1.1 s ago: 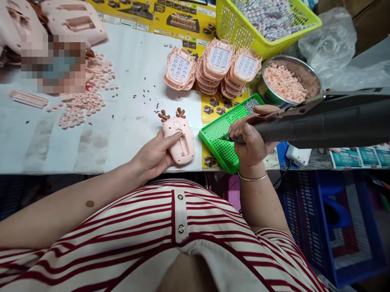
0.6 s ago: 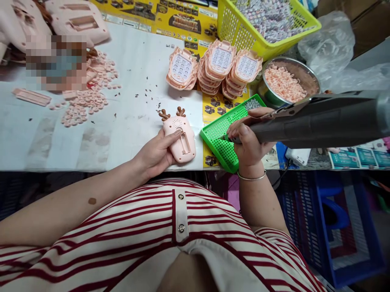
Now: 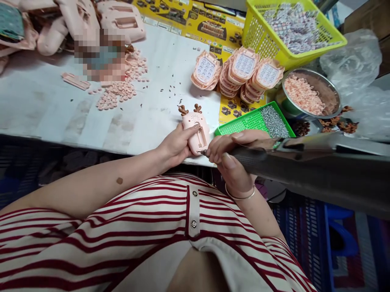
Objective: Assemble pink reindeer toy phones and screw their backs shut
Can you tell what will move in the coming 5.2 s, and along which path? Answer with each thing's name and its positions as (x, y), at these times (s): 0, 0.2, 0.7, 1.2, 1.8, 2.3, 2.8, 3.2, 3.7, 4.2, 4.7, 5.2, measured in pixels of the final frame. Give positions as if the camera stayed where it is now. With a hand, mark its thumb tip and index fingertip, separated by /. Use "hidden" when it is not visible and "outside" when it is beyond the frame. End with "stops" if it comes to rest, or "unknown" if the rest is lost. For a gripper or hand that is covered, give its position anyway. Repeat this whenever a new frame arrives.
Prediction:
assembled pink reindeer toy phone: (196, 131) (196, 131) (198, 133) (183, 124) (70, 135) hidden hidden hidden hidden hidden hidden hidden
electric screwdriver: (311, 166) (312, 166) (315, 167) hidden hidden hidden (368, 152) stops
antlered phone shell with circuit board: (104, 59) (104, 59) (104, 59) (104, 59) (104, 59) (106, 51) (120, 72) (158, 128) (135, 121) (123, 101) (115, 124) (137, 123)
pink keypad front shell: (207, 69) (207, 69) (207, 69) (207, 69) (207, 69) (207, 69) (207, 69) (207, 69) (209, 65) (178, 91) (167, 122) (171, 125)
left hand: (200, 125)/(198, 119) (202, 125)/(199, 120) (202, 125)/(200, 119) (180, 127)/(196, 118) (67, 146)/(87, 118) (111, 69)/(96, 54) (127, 89)/(96, 58) (148, 131)/(156, 110) (107, 89)/(156, 105) (84, 59)/(143, 83) (76, 76)/(143, 102) (108, 82)/(159, 99)

